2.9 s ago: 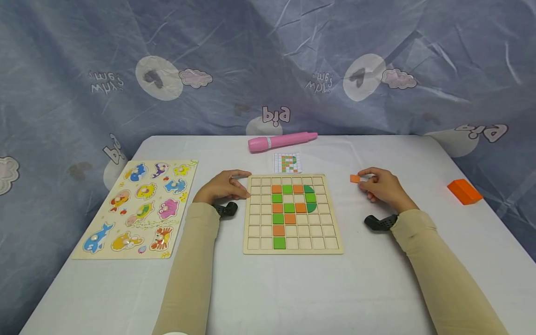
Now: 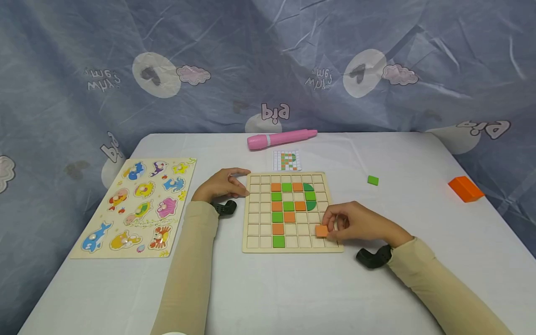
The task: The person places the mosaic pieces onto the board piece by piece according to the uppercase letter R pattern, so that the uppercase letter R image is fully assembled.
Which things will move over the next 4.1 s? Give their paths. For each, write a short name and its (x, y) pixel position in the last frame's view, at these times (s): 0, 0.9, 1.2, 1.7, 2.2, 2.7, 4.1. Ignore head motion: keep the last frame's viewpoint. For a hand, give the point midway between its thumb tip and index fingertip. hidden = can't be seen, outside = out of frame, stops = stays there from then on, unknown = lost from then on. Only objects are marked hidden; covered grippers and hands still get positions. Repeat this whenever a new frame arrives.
orange square mosaic tile: (322, 231) (318, 240) stops
right hand: (334, 234) (331, 243) (331, 244) (330, 244) (333, 226) (360, 192) (384, 182)

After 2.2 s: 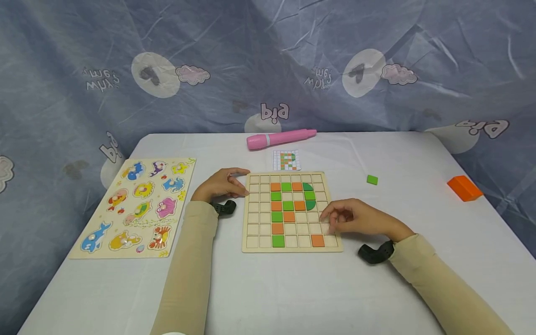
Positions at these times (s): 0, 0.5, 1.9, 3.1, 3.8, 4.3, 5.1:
green square mosaic tile: (372, 180) hidden (373, 180) (369, 180) (344, 188) (325, 200) (306, 222)
right hand: (333, 226) (359, 191) (384, 181) (378, 182) (356, 190) (337, 203) (317, 225)

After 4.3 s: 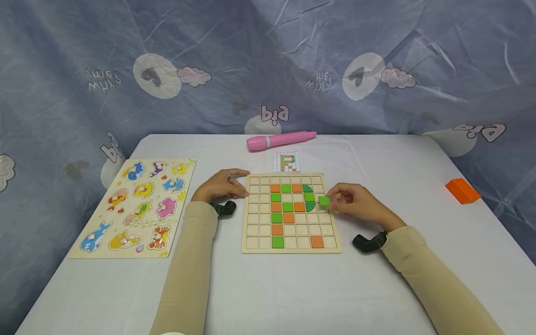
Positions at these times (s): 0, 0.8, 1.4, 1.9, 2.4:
green square mosaic tile: (324, 201) (306, 223) (302, 228) stops
right hand: (336, 204) (316, 226) (313, 231) (313, 231) (314, 223)

